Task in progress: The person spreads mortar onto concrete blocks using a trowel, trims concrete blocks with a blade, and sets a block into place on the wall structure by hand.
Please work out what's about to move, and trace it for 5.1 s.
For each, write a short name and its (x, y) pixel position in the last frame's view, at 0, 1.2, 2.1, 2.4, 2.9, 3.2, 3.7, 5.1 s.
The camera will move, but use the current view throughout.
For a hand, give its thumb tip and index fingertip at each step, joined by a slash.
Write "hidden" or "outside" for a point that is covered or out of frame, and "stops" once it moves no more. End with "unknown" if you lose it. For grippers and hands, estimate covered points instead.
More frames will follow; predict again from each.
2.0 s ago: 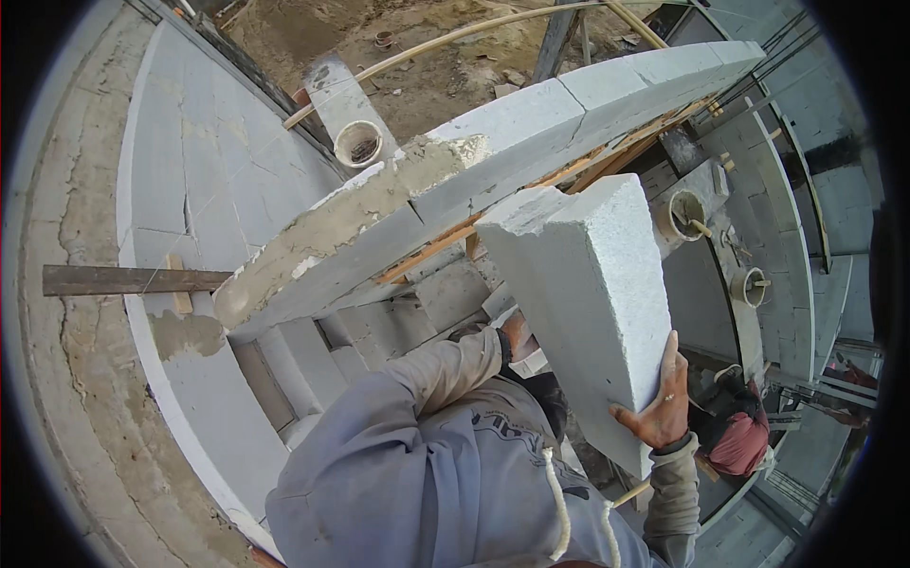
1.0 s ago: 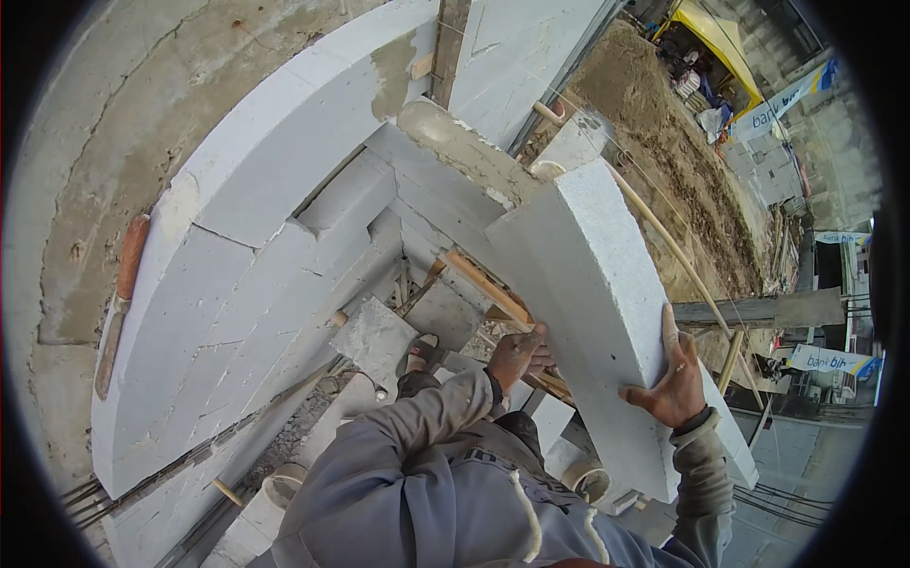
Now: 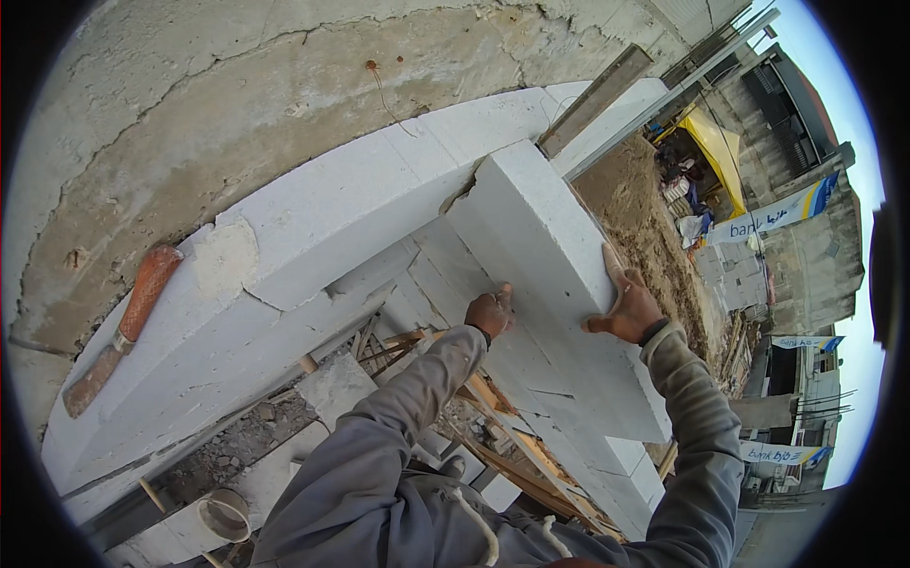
white concrete block with notched end: (559, 277) (553, 268) (557, 270) (562, 312) (559, 320) stops
left hand: (507, 287)/(508, 311) (529, 289)/(499, 276) (522, 283)/(491, 273) (502, 274)/(478, 264) (497, 264)/(479, 251) (494, 265)/(481, 251) (485, 267)/(481, 256) (478, 178)/(474, 171)
right hand: (592, 328)/(615, 248) (596, 330)/(618, 249) (590, 317)/(619, 254) (629, 449)/(650, 448) (579, 419)/(584, 408) stops

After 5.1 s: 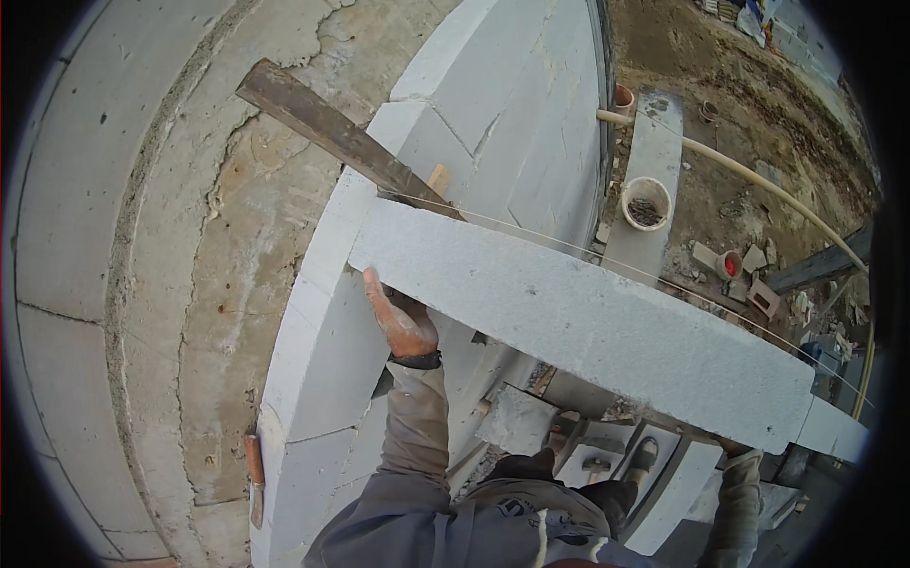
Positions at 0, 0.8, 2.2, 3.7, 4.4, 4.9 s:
white concrete block with notched end: (583, 324) (524, 380) (597, 319) (600, 333) (570, 497) (494, 489)
left hand: (367, 277)/(385, 254) (422, 308)/(353, 284) (381, 265)/(393, 243) (368, 251)/(382, 230) (367, 438)/(383, 408) (348, 536)/(353, 504)

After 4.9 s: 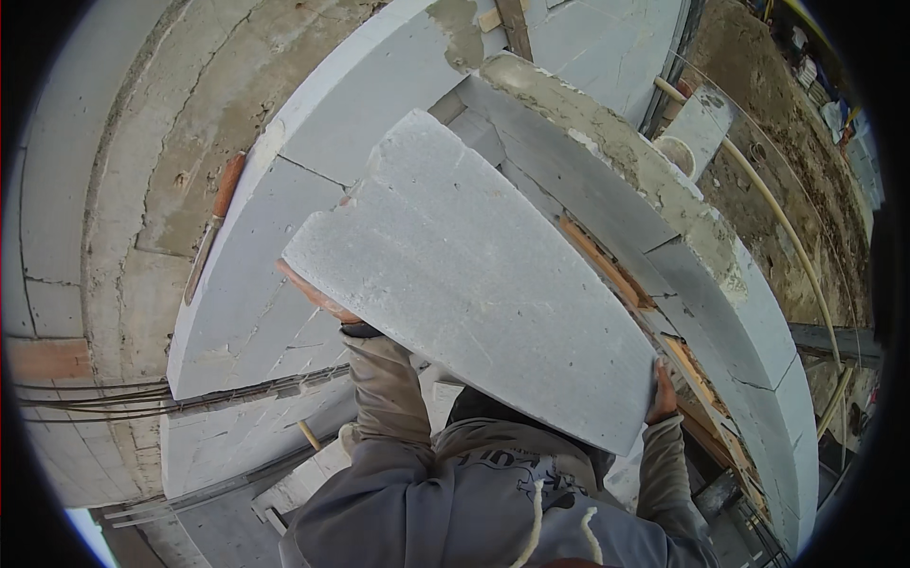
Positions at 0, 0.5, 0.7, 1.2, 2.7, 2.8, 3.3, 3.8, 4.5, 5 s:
white concrete block with notched end: (476, 277) (443, 350) (447, 355) (432, 340) (446, 325) (455, 343) (452, 309) (448, 314) (447, 307) (438, 319)
rusty machete with wooden handle: (215, 227) (215, 227) hidden hidden (203, 238) (208, 231) (393, 280) (486, 311) (453, 300) (418, 300)
left hand: (291, 276)/(318, 229) (362, 322)/(381, 297) (383, 319)/(398, 301) (385, 316)/(400, 307) (435, 322)/(434, 306) (439, 321)/(439, 310) (427, 319)/(424, 308) (420, 317)/(413, 309) (414, 304)/(404, 309) (401, 320)/(401, 323)
right hand: (664, 355)/(651, 351) (549, 288)/(549, 292) (523, 291)/(526, 295) (509, 291)/(515, 295) (214, 243)/(210, 223) (218, 239)/(216, 220) (445, 303)/(456, 292) (517, 342)/(524, 358) (480, 325)/(502, 329) (446, 307)/(462, 311)

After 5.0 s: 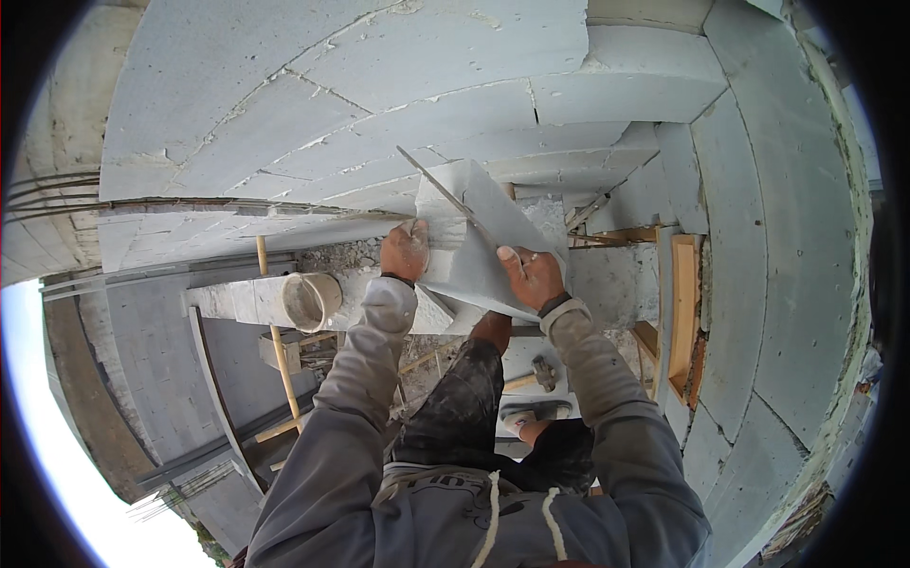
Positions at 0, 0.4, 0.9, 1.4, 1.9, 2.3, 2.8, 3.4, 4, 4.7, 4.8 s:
rusty machete with wooden handle: (466, 213) (485, 213) (497, 216) (550, 136) (484, 191) (481, 189) (506, 168) (489, 202) (483, 188) (483, 189) (493, 157)
right hand: (500, 252)/(513, 264) (521, 258)/(522, 267) (531, 277)/(533, 294) (576, 188)/(558, 213) (513, 223)/(520, 234) (515, 221)/(526, 225) (535, 199)/(535, 211) (518, 240)/(531, 234) (520, 252)/(529, 244) (518, 228)/(530, 227) (531, 211)/(536, 212)

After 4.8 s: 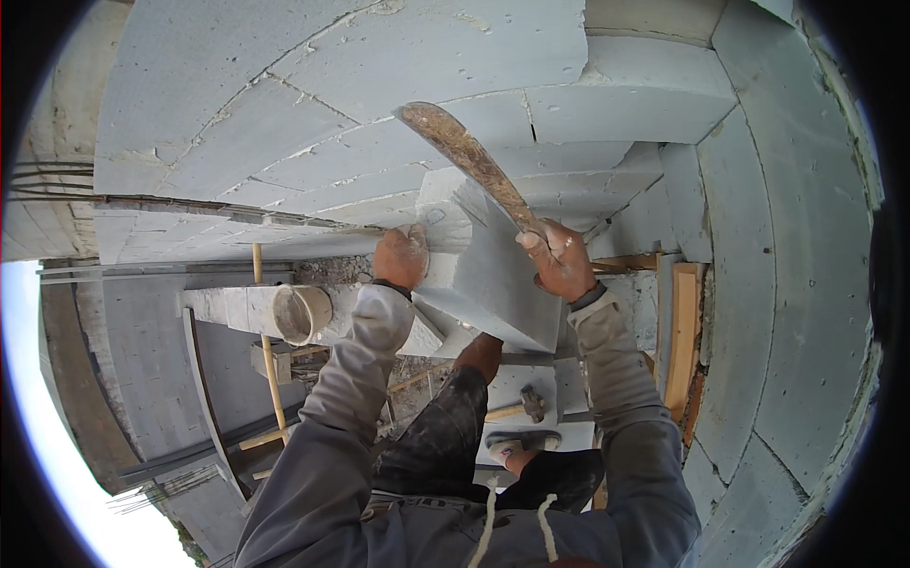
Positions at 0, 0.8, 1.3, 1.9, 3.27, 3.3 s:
rusty machete with wooden handle: (488, 175) (463, 198) (461, 176) (450, 211) hidden hidden
left hand: (416, 228)/(410, 236) (411, 235)/(410, 239) (405, 245)/(404, 246) (409, 249)/(409, 253) (450, 244)/(444, 252) (450, 244)/(444, 252)
right hand: (525, 234)/(531, 235) (505, 220)/(520, 226) (504, 203)/(508, 216) (487, 237)/(510, 247) unknown

